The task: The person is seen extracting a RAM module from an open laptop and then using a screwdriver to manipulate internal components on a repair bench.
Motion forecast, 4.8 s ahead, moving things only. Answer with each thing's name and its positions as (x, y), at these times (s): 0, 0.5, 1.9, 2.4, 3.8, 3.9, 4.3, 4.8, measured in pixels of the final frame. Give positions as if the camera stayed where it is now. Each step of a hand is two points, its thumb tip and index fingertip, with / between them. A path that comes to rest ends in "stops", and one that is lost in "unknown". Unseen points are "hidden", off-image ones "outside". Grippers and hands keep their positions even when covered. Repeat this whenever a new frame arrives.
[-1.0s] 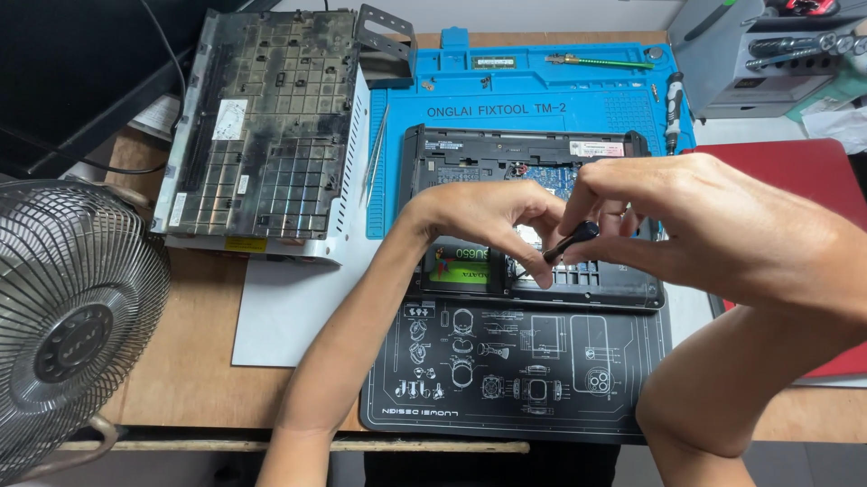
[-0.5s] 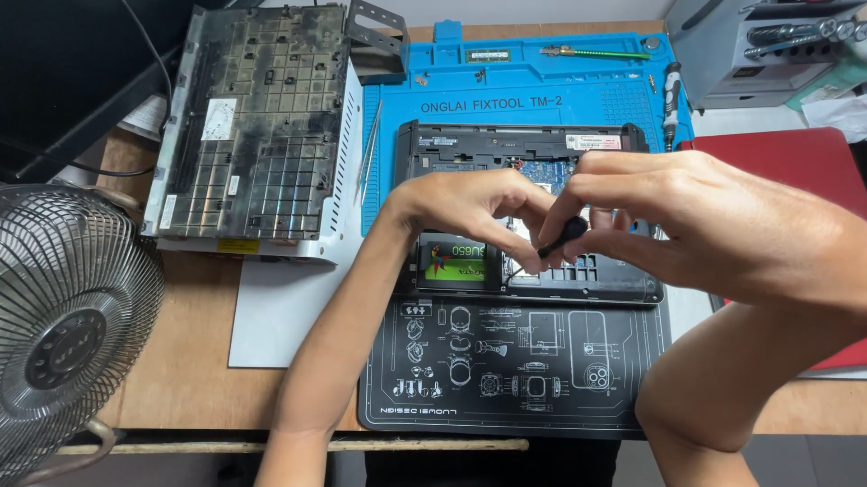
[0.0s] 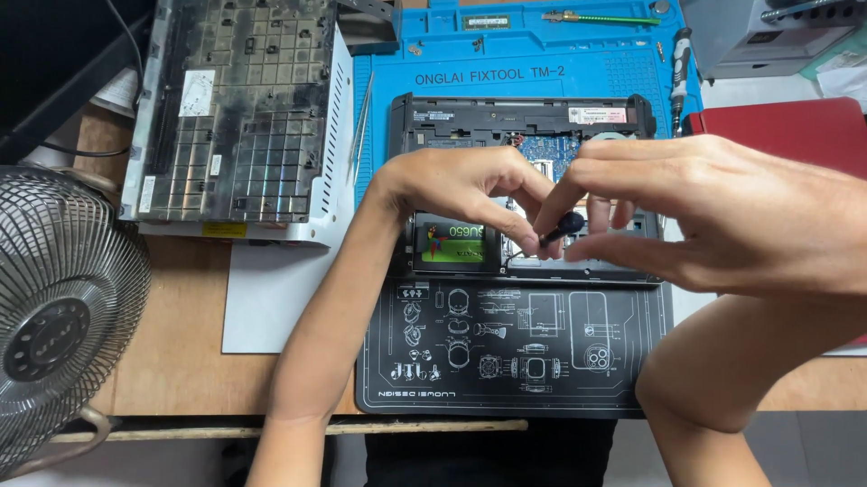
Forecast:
black precision screwdriver with blue cap: (549, 238) (549, 236) (547, 223) (568, 198) (702, 89) (693, 91) (654, 107) (657, 76)
left hand: (539, 253)/(559, 251) (539, 258)/(557, 245) (543, 262)/(534, 237) (511, 255)/(530, 231) (469, 40)/(464, 66) (466, 42)/(463, 67) (451, 105)/(450, 97) (426, 183)/(423, 146)
right hand: (583, 264)/(549, 237) (563, 255)/(546, 229) (567, 231)/(552, 224) (584, 212)/(572, 188) (717, 82)/(725, 61) (711, 81)/(716, 63) (668, 91)/(672, 80) (673, 32)/(687, 37)

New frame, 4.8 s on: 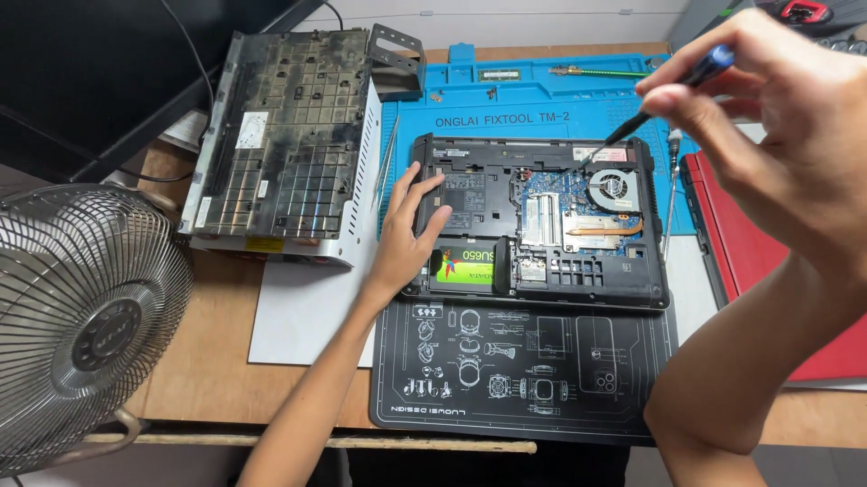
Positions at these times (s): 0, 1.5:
black precision screwdriver with blue cap: (641, 118) (582, 204)
right hand: (651, 84)/(662, 87) (597, 201)/(645, 189)

